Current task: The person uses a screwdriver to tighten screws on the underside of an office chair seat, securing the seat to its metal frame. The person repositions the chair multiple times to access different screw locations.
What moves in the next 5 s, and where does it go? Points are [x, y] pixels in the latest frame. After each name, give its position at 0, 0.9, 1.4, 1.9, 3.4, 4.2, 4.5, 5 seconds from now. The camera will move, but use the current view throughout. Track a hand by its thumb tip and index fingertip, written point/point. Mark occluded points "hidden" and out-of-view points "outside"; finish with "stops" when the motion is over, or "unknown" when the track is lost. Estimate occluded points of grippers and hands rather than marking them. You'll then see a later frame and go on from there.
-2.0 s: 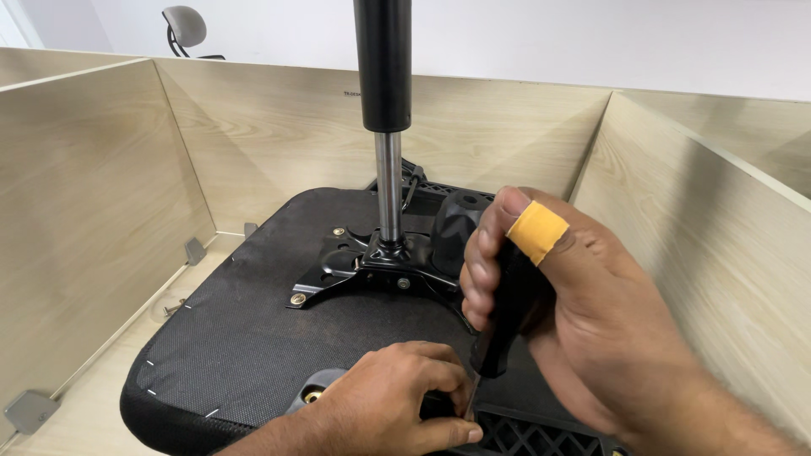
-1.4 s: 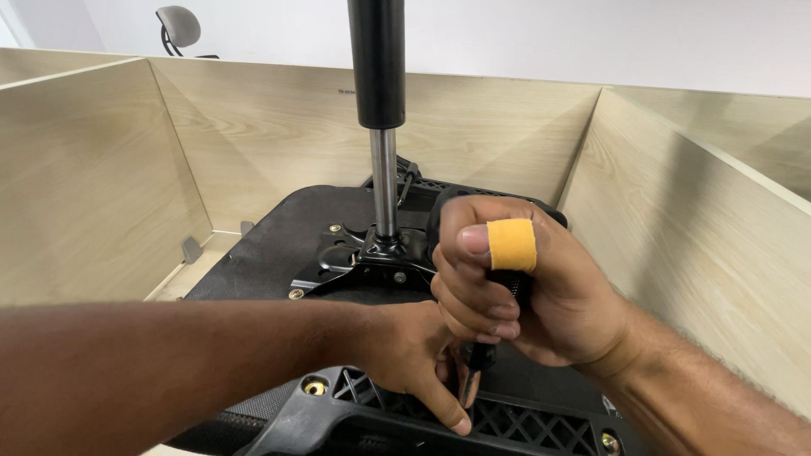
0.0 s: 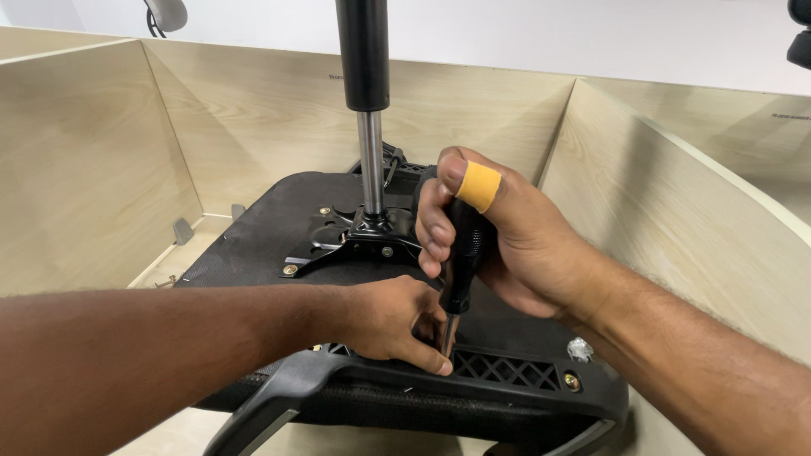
black-handled screwdriver: [463, 263] [486, 265] [483, 262] [478, 256] [482, 261] [472, 264] [482, 245] [474, 250]
left hand: [445, 374]/[436, 357] [455, 368]/[452, 350] [452, 371]/[444, 354] [453, 367]/[439, 349] [457, 373]/[445, 351] [457, 373]/[435, 352] [461, 365]/[441, 351] [456, 369]/[442, 348]
right hand: [451, 161]/[454, 198] [481, 161]/[473, 207] [505, 166]/[482, 202] [479, 130]/[467, 185] [481, 130]/[484, 207] [471, 183]/[454, 223] [506, 148]/[471, 187] [492, 148]/[466, 197]

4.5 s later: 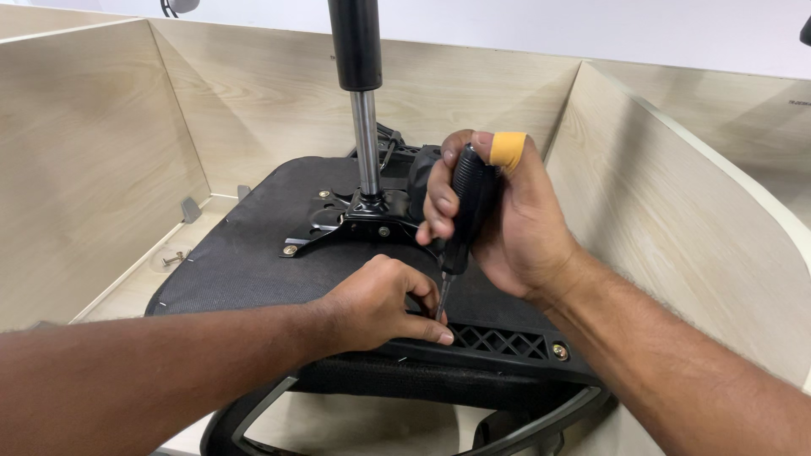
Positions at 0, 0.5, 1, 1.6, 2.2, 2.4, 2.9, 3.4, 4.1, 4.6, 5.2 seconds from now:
black-handled screwdriver: [463, 225] [456, 230] [465, 225] [477, 240] [448, 231] [448, 232] [459, 230] [455, 230] [458, 232] [459, 236] [440, 234]
black office chair: [362, 255] [362, 255] [362, 255] [362, 255] [362, 255] [362, 255] [362, 255] [362, 255] [362, 255] [359, 258] [344, 258]
brass screw: hidden hidden hidden [432, 336] [427, 336] [428, 334] [423, 332] [420, 331] [423, 334] [421, 331] [395, 333]
left hand: [447, 343]/[430, 330] [442, 347]/[430, 328] [441, 339]/[436, 327] [424, 380]/[434, 309] [421, 371]/[427, 308] [425, 370]/[419, 308] [445, 319]/[444, 285] [452, 296]/[424, 286] [431, 381]/[418, 300] [402, 405]/[410, 288] [390, 390]/[411, 285]
right hand: [486, 129]/[453, 168] [473, 129]/[449, 178] [477, 126]/[444, 171] [473, 143]/[491, 194] [439, 106]/[427, 163] [454, 100]/[430, 173] [465, 113]/[452, 167] [466, 86]/[452, 164] [453, 122]/[456, 161] [477, 102]/[465, 177] [453, 114]/[449, 164]

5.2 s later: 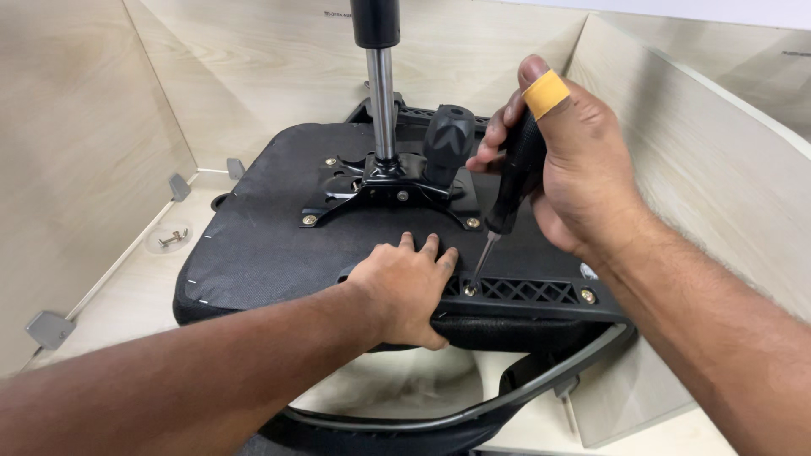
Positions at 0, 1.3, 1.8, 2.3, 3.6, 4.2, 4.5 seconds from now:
black-handled screwdriver: [512, 190] [515, 185] [509, 192] [517, 184] [525, 187] [485, 191] [502, 185]
right hand: [538, 63]/[517, 118] [543, 61]/[525, 120] [500, 87]/[509, 126] [546, 75]/[533, 126] [528, 79]/[539, 108] [476, 105]/[485, 143] [520, 75]/[506, 110]

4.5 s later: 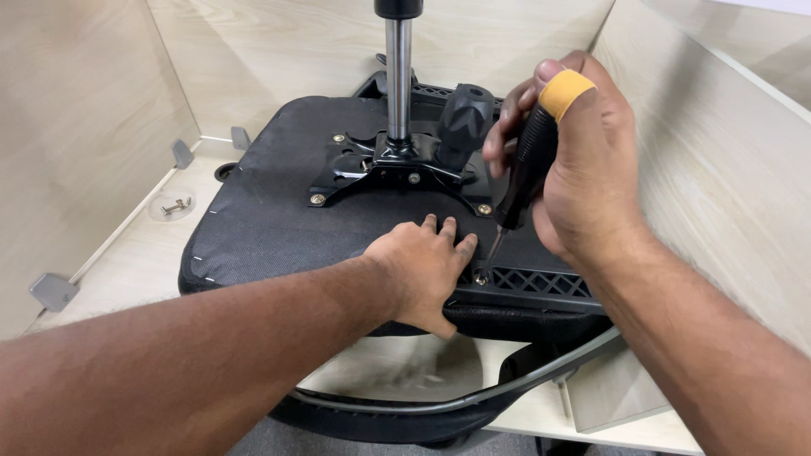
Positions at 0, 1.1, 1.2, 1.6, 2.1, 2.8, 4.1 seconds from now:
black-handled screwdriver: [525, 181] [514, 191] [510, 190] [516, 188] [520, 190] [519, 193] [530, 189]
right hand: [554, 66]/[535, 102] [502, 87]/[508, 126] [512, 80]/[516, 115] [542, 85]/[506, 122] [531, 64]/[523, 128] [523, 72]/[526, 108] [544, 88]/[533, 99]

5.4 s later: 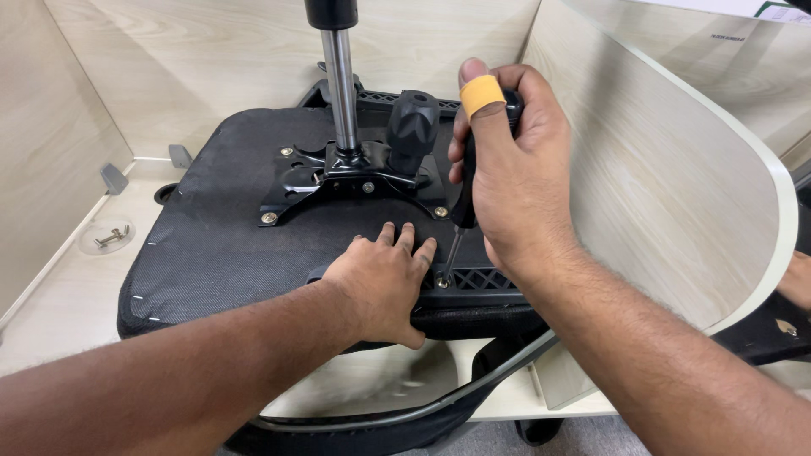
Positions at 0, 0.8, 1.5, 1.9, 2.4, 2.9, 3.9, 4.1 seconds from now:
right hand: [471, 72]/[467, 100] [438, 62]/[445, 97] [460, 68]/[470, 99] [461, 89]/[471, 104] [493, 93]/[486, 106] [471, 65]/[476, 103] [499, 78]/[507, 96] [502, 88]/[500, 106]

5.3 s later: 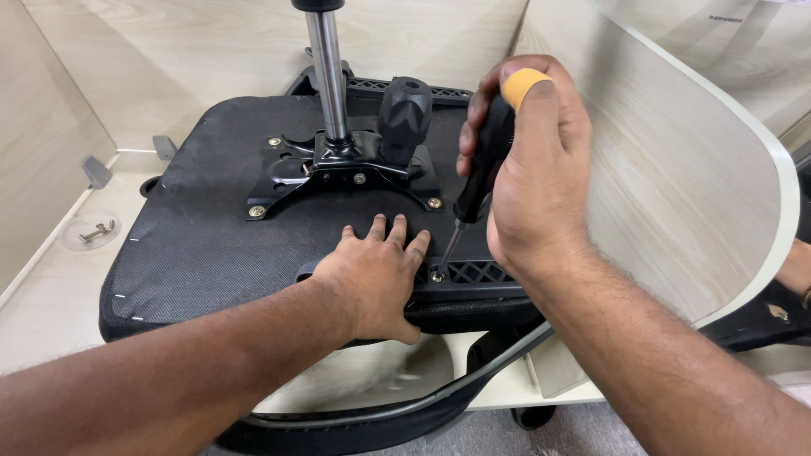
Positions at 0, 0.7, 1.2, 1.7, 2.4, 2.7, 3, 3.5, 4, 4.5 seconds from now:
right hand: [529, 75]/[492, 85] [495, 65]/[483, 88] [539, 64]/[506, 86] [529, 50]/[485, 89] [487, 64]/[469, 104] [484, 55]/[479, 91] [485, 64]/[468, 100] [506, 70]/[480, 106] [504, 65]/[486, 94] [497, 62]/[466, 90]

